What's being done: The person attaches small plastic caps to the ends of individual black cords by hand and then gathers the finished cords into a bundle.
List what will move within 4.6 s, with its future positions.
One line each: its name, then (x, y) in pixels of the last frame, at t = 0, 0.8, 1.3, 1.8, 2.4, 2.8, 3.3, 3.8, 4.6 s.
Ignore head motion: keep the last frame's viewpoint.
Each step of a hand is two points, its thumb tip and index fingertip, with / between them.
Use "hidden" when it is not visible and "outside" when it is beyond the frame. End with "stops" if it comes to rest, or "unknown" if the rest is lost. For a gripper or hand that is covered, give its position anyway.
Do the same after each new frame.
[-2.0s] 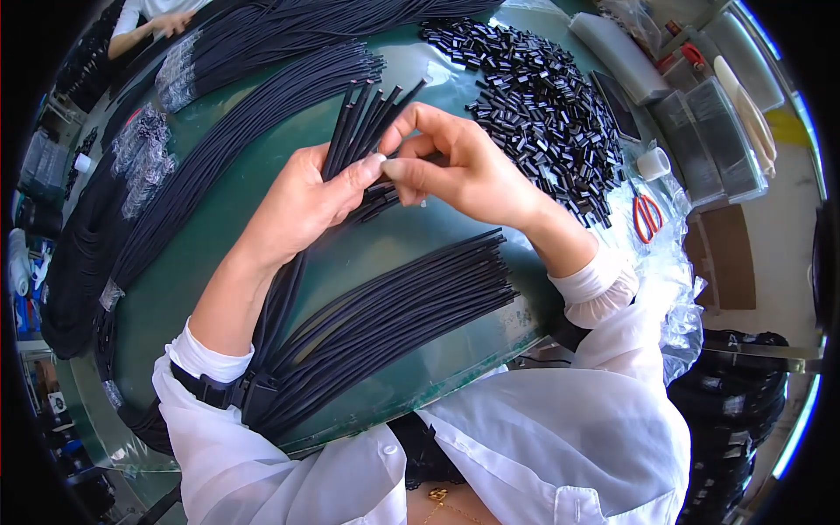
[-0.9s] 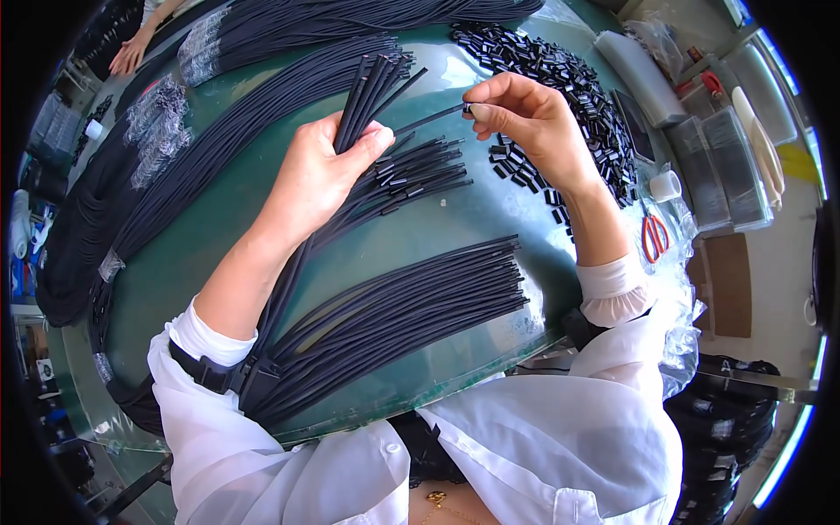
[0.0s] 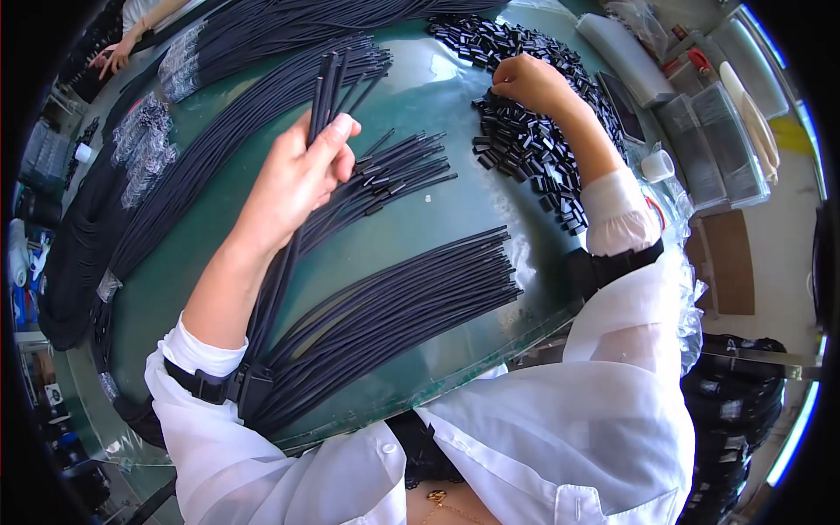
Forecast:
handful of black cords: (323, 112) (338, 127) (337, 131) (313, 114) (339, 127) (339, 131) (360, 136) (320, 115) (332, 134)
small black plastic cap: hidden (436, 95) (417, 119) hidden hidden hidden hidden hidden hidden
left hand: (349, 117)/(360, 141) (370, 134)/(360, 156) (372, 140)/(367, 152) (348, 128)/(352, 143) (363, 135)/(365, 151) (368, 137)/(364, 153) (382, 151)/(377, 171) (351, 128)/(358, 146) (376, 154)/(371, 165)
right hand: (499, 83)/(498, 79) (450, 84)/(443, 89) (429, 109)/(422, 109) (495, 99)/(492, 95) (503, 91)/(503, 80) (442, 100)/(438, 102) (393, 157)/(391, 157) (520, 93)/(522, 87) (434, 132)/(424, 120)

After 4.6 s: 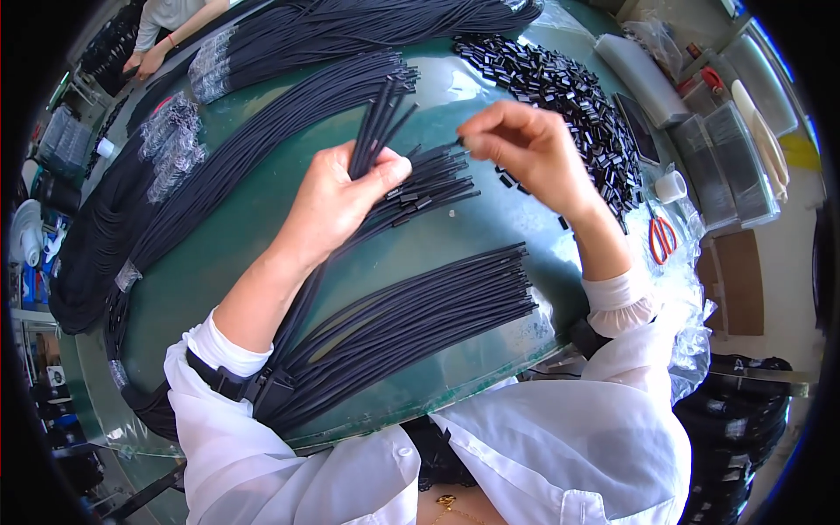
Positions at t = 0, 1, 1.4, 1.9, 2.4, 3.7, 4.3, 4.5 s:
handful of black cords: (366, 147) (362, 148) (386, 147) (369, 143) (323, 128) (367, 155) (329, 147) (334, 151)
small black plastic cap: (462, 140) (450, 123) hidden hidden hidden hidden hidden hidden
left hand: (407, 169)/(401, 179) (395, 158)/(399, 171) (409, 165)/(408, 186) (400, 162)/(407, 176) (347, 143)/(364, 155) (380, 165)/(387, 181) (359, 147)/(364, 163) (368, 156)/(367, 166)
right hand: (462, 151)/(454, 139) (464, 112)/(457, 117) (421, 166)/(419, 167) (445, 164)/(456, 167) (538, 109)/(542, 106) (426, 154)/(421, 160) (493, 97)/(494, 89) (454, 116)/(448, 113)

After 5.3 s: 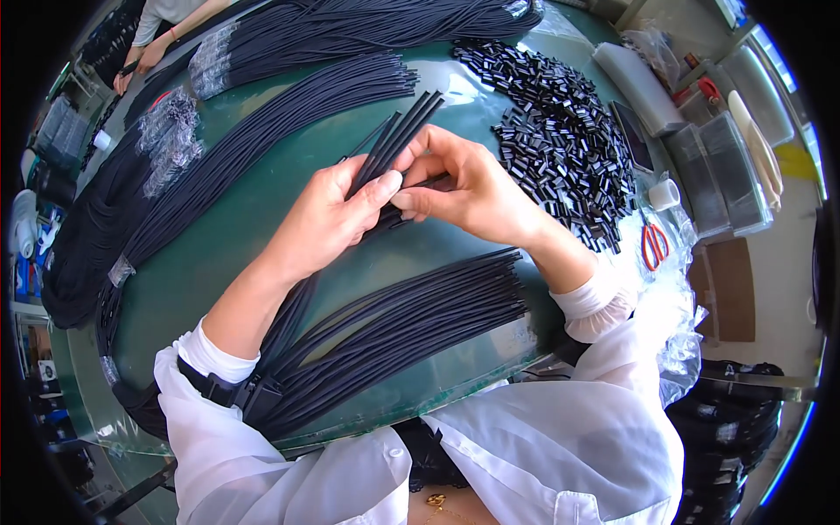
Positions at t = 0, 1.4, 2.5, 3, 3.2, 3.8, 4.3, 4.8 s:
handful of black cords: (378, 160) (333, 153) (344, 146) (326, 152) (331, 157) (386, 183) (336, 124) (328, 149)
left hand: (391, 179)/(392, 202) (369, 158)/(360, 165) (350, 140)/(363, 163) (362, 155)/(361, 164) (370, 160)/(369, 167) (416, 185)/(411, 196) (334, 132)/(362, 157) (357, 146)/(359, 157)
right hand: (405, 190)/(396, 175) (456, 108)/(454, 105) (502, 90)/(505, 85) (454, 127)/(453, 124) (450, 152)/(447, 144) (429, 192)/(423, 179) (460, 141)/(461, 134) (433, 149)/(430, 138)

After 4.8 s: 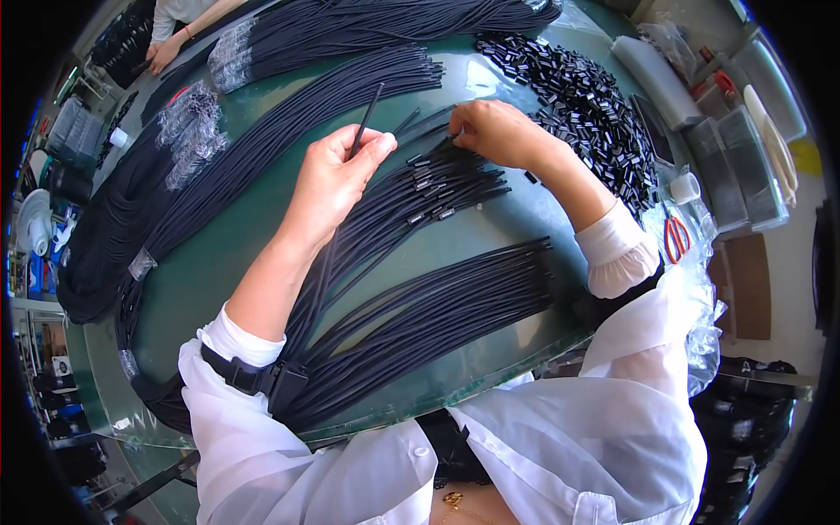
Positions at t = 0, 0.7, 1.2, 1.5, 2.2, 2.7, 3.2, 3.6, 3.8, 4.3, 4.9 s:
handful of black cords: (358, 139) (368, 146) (382, 168) (377, 137) (405, 147) (429, 163) hidden hidden hidden hidden hidden
bundle of capped black cords: (374, 219) (374, 219) (374, 219) (374, 219) (374, 219) (374, 219) (374, 219) (333, 246) (343, 224) (349, 225) (350, 219)
small black plastic cap: (453, 138) (467, 114) (463, 193) (460, 235) (460, 235) (460, 235) (460, 235) (460, 235) hidden hidden hidden
small black plastic cap: hidden hidden hidden hidden (491, 102) (459, 156) hidden hidden hidden hidden hidden
left hand: (388, 136)/(390, 147) (398, 148)/(391, 161) (415, 165)/(415, 177) (392, 140)/(403, 154) (399, 149)/(407, 162) (420, 169)/(415, 180) (385, 202)/(372, 183) (351, 265)/(322, 205) (350, 254)/(331, 201) unknown
right hand: (461, 140)/(457, 129) (480, 108)/(475, 110) (442, 179)/(431, 175) (529, 97)/(526, 93) (502, 108)/(503, 103) (467, 154)/(463, 147) (477, 135)/(466, 133) (486, 199)/(473, 194) (443, 206)/(425, 196) (402, 193)/(378, 168) (368, 134)/(377, 137)

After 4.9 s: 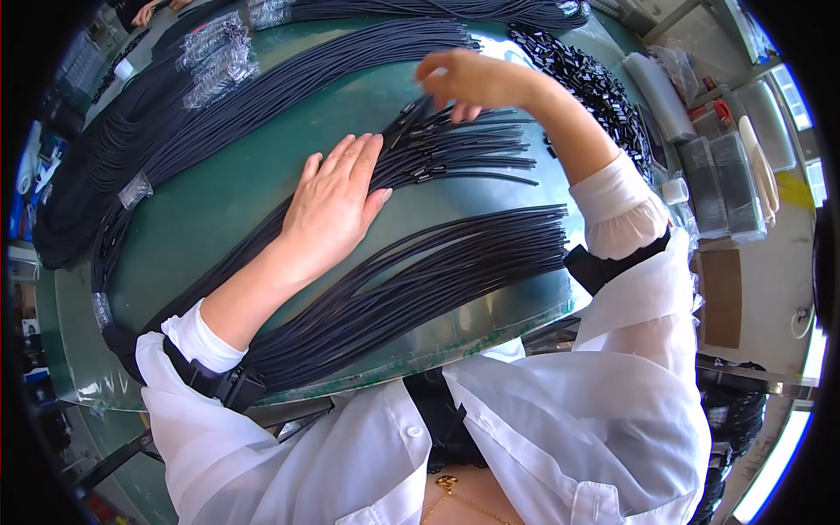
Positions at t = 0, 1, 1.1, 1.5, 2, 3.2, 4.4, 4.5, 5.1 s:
bundle of capped black cords: (381, 163) (382, 164) (383, 164) (384, 163) (384, 162) (276, 238) (144, 161) (147, 144) (103, 172)
left hand: (382, 190)/(375, 139) (377, 190)/(376, 136) (378, 189)/(376, 137) (384, 189)/(377, 137) (384, 186)/(377, 136) (332, 366)/(299, 325) unknown
right hand: (418, 84)/(419, 91) (445, 68)/(453, 81) (435, 80)/(447, 72) (461, 160)/(437, 77) (472, 152)/(436, 98) (478, 136)/(487, 125) unknown

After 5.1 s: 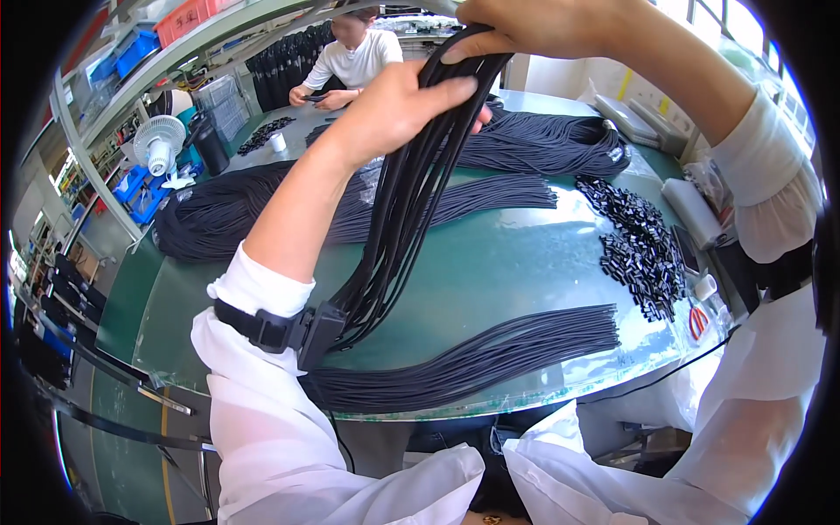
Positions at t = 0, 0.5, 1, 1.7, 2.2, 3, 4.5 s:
bundle of capped black cords: (404, 203) (425, 212) (419, 216) (455, 236) (460, 230) (376, 219) (401, 192)
left hand: (473, 91)/(478, 103) (450, 180)/(449, 181) (421, 236)/(414, 240) (568, 150)/(568, 157) (570, 176)/(562, 180) (312, 289)/(300, 273) (383, 225)/(380, 224)
right hand: (467, 66)/(505, 34) (514, 81)/(555, 61) (543, 98)/(580, 87) (572, 141)/(592, 119) (569, 180)/(562, 139) (552, 65)/(547, 56) (555, 42)/(533, 19)

